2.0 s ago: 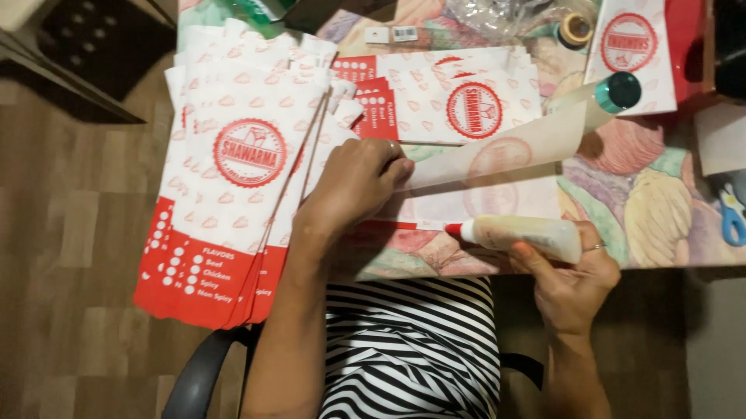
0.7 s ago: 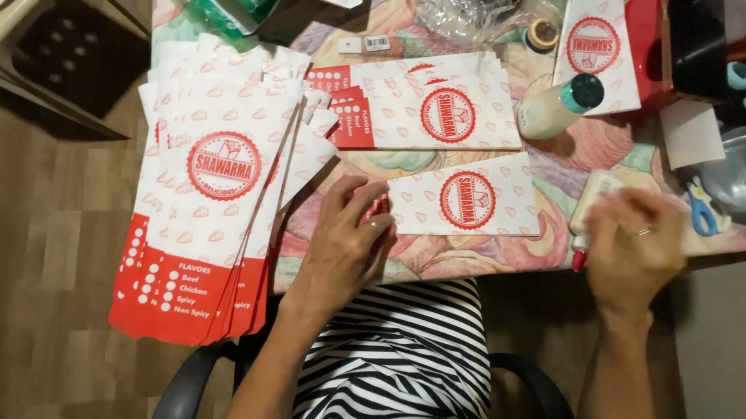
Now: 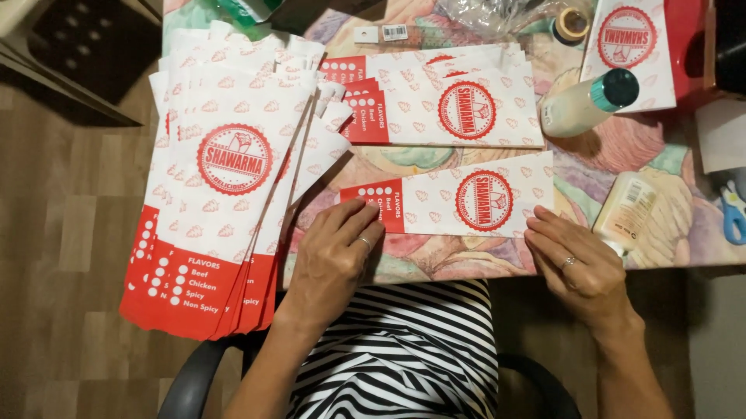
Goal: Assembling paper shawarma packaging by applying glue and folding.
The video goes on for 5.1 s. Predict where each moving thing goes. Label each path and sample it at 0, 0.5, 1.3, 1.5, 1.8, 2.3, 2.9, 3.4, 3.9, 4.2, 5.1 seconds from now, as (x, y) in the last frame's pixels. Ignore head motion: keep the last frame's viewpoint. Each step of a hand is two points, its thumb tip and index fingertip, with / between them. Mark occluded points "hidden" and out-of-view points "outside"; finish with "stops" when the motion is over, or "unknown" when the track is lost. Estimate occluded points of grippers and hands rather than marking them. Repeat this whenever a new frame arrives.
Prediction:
glue bottle with red nozzle: (624, 215) (624, 215) (624, 215) (624, 215) (624, 215) (624, 215) (624, 215) (624, 215) (636, 220) (640, 242) (638, 241)
red and white shawarma wrapper: (455, 200) (455, 201) (453, 197) (453, 200) (449, 199) (450, 205) (452, 255) (218, 197) (223, 191) stops
red and white shawarma wrapper: (443, 111) (443, 111) (443, 111) (443, 111) (443, 111) (443, 111) (441, 108) (455, 201) (459, 198) (463, 201) (459, 195)
left hand: (374, 232)/(379, 222) (412, 256)/(412, 225) (475, 219)/(470, 186) (427, 230)/(427, 186) (370, 226)/(356, 184) (369, 235)/(370, 182) (380, 288)/(375, 246) (248, 224)/(237, 195) (415, 229)/(412, 222) (407, 205)/(394, 206) (401, 184)/(391, 193)
right hand: (531, 243)/(527, 235) (527, 236)/(528, 231) (496, 228)/(523, 159) (498, 227)/(524, 157) (497, 223)/(532, 156) (505, 300)/(555, 236) (468, 144)/(459, 100) (487, 244)/(476, 213) (624, 221)/(662, 199) (647, 245)/(680, 238) (639, 241)/(680, 240)

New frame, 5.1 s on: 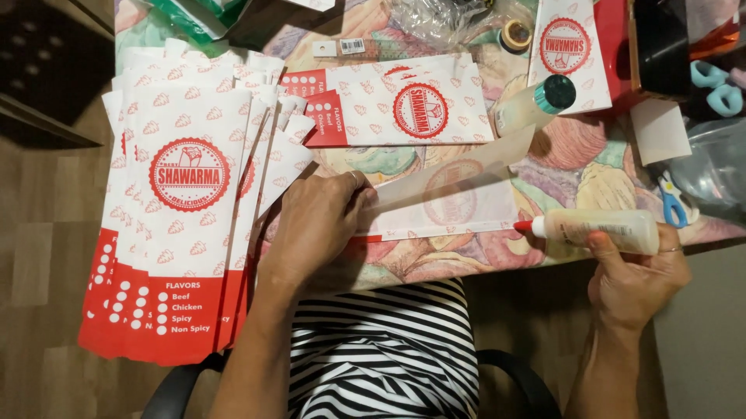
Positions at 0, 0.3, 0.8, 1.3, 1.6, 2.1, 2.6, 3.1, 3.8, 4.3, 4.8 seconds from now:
glue bottle with red nozzle: (592, 230) (555, 230) (419, 231) (542, 206) (572, 202) stops
red and white shawarma wrapper: (425, 198) (426, 195) (427, 187) (424, 204) (422, 202) (422, 201) (423, 201) (420, 201) (421, 205) (422, 205) (412, 267)
left hand: (368, 191)/(360, 200) (369, 188)/(363, 196) (369, 182)/(367, 189) (377, 228)/(369, 230) (377, 235)/(374, 232) (378, 234)/(379, 237) (387, 247)/(383, 227) (402, 270)/(399, 235) (354, 242)/(330, 198) (353, 247)/(337, 196) (379, 299)/(408, 251)
right hand: (592, 231)/(628, 227) (554, 232)/(587, 229) (415, 242)/(443, 225) (553, 204)/(562, 193) (575, 191)/(613, 172) (485, 226)/(483, 228) (483, 224)/(486, 229) (450, 223)/(480, 162) (450, 224)/(493, 155) (460, 294)/(494, 218) (468, 167)/(465, 129)

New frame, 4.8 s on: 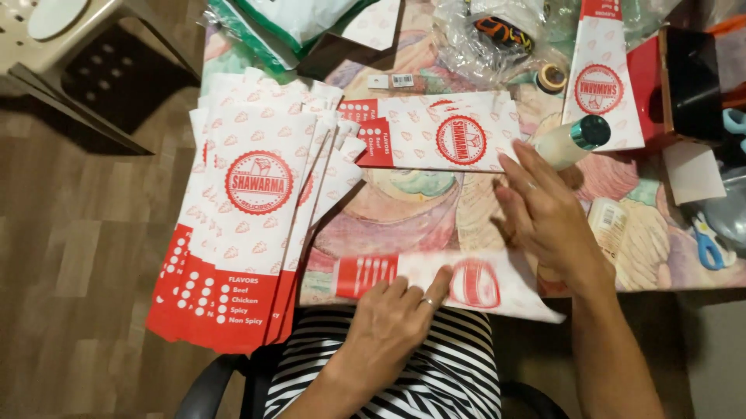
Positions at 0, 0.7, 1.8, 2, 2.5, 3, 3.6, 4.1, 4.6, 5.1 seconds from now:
glue bottle with red nozzle: (606, 230) (606, 230) (540, 255) (571, 253) (594, 256) (465, 252) (452, 246) (588, 228) stops
red and white shawarma wrapper: (443, 283) (240, 207) stops
red and white shawarma wrapper: (436, 140) (440, 221) (444, 222) (444, 220) (444, 220) (446, 212) (444, 211) (436, 222) stops
left hand: (410, 310)/(442, 265) (290, 232)/(284, 207) (391, 222)/(387, 227) (397, 218)/(387, 228) (395, 208)/(385, 219) (396, 199)/(390, 215) (396, 206)/(391, 218) (407, 261)/(403, 259) (382, 255)/(383, 245) (370, 256)/(371, 247)
right hand: (502, 192)/(501, 158) (476, 245)/(467, 225) (534, 259)/(566, 254) (562, 253)/(591, 250) (587, 255)/(623, 249) (459, 258)/(486, 251) (457, 255)/(483, 241) (601, 217)/(622, 202) (503, 256)/(496, 246) (502, 252)/(497, 244)

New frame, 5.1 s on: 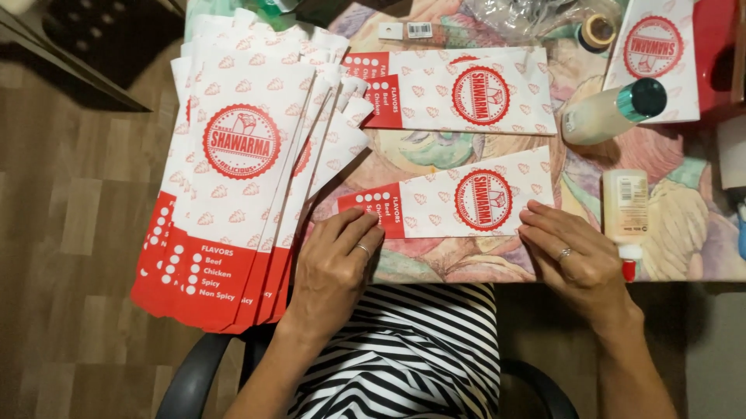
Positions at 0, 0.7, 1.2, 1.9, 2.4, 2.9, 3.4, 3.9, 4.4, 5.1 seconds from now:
glue bottle with red nozzle: (627, 214) (627, 214) (627, 214) (627, 214) (627, 214) (627, 214) (640, 217) (651, 220) (620, 227) (643, 232)
red and white shawarma wrapper: (452, 201) (453, 201) (455, 199) (449, 206) (448, 246) (217, 188) (228, 187) stops
red and white shawarma wrapper: (453, 97) (453, 97) (453, 97) (453, 97) (453, 97) (457, 137) (469, 181) (468, 185) (470, 183) (478, 177)
left hand: (378, 237)/(380, 228) (424, 279)/(423, 225) (469, 228)/(465, 174) (397, 235)/(376, 183) (441, 286)/(455, 239) (188, 212)/(147, 181) (416, 211)/(426, 172) (431, 220)/(425, 192) (415, 188)/(416, 180) (426, 161)/(418, 160)
right hand: (526, 238)/(521, 230) (474, 225)/(472, 178) (482, 236)/(490, 164) (461, 310)/(490, 215) (513, 185)/(522, 129) (466, 186)/(468, 133) (596, 203)/(603, 172) (645, 223)/(663, 223) (611, 229)/(649, 224) (635, 230)/(678, 227)

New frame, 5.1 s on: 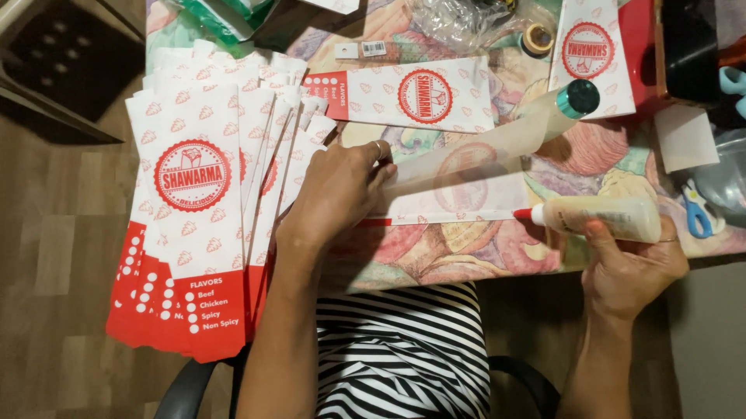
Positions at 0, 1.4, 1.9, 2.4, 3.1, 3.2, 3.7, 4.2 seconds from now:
glue bottle with red nozzle: (596, 218) (616, 212) (602, 207) (591, 204) stops
red and white shawarma wrapper: (441, 180) (432, 193) (431, 188) (433, 185) (431, 186) (431, 186) (429, 187) (425, 188)
left hand: (390, 169)/(383, 169) (394, 209)/(391, 209) (397, 219)/(395, 221) (403, 221)/(406, 221) (399, 223)/(397, 214) (392, 231)/(396, 210) (386, 238)/(374, 216) (365, 231)/(371, 178)
right hand: (589, 217)/(627, 211) (620, 206)/(644, 202) (616, 192)/(636, 178) (506, 213)/(501, 210) (505, 216)/(504, 213) (503, 212)/(509, 213) (460, 214)/(476, 146) (461, 217)/(474, 145)

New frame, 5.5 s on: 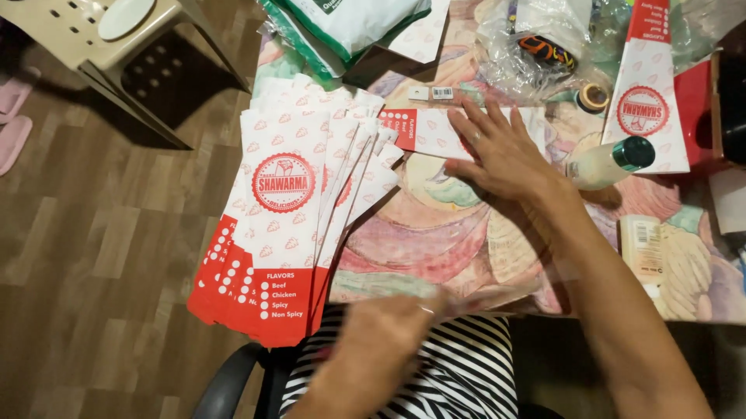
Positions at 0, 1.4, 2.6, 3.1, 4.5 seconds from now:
glue bottle with red nozzle: (642, 254) (642, 254) (642, 254) (721, 283) (593, 275)
red and white shawarma wrapper: (449, 308) (290, 211) (282, 209) stops
red and white shawarma wrapper: (464, 134) (539, 213) (494, 228) (491, 232) (501, 226)
left hand: (411, 320)/(440, 282) (323, 224)/(307, 204) (458, 259)/(466, 232) (459, 258)/(453, 244) (452, 205)/(441, 210)
right hand: (448, 164)/(452, 110) (603, 216)/(597, 206) (643, 267)/(671, 247) (725, 293)/(743, 263) (590, 274)/(621, 277)

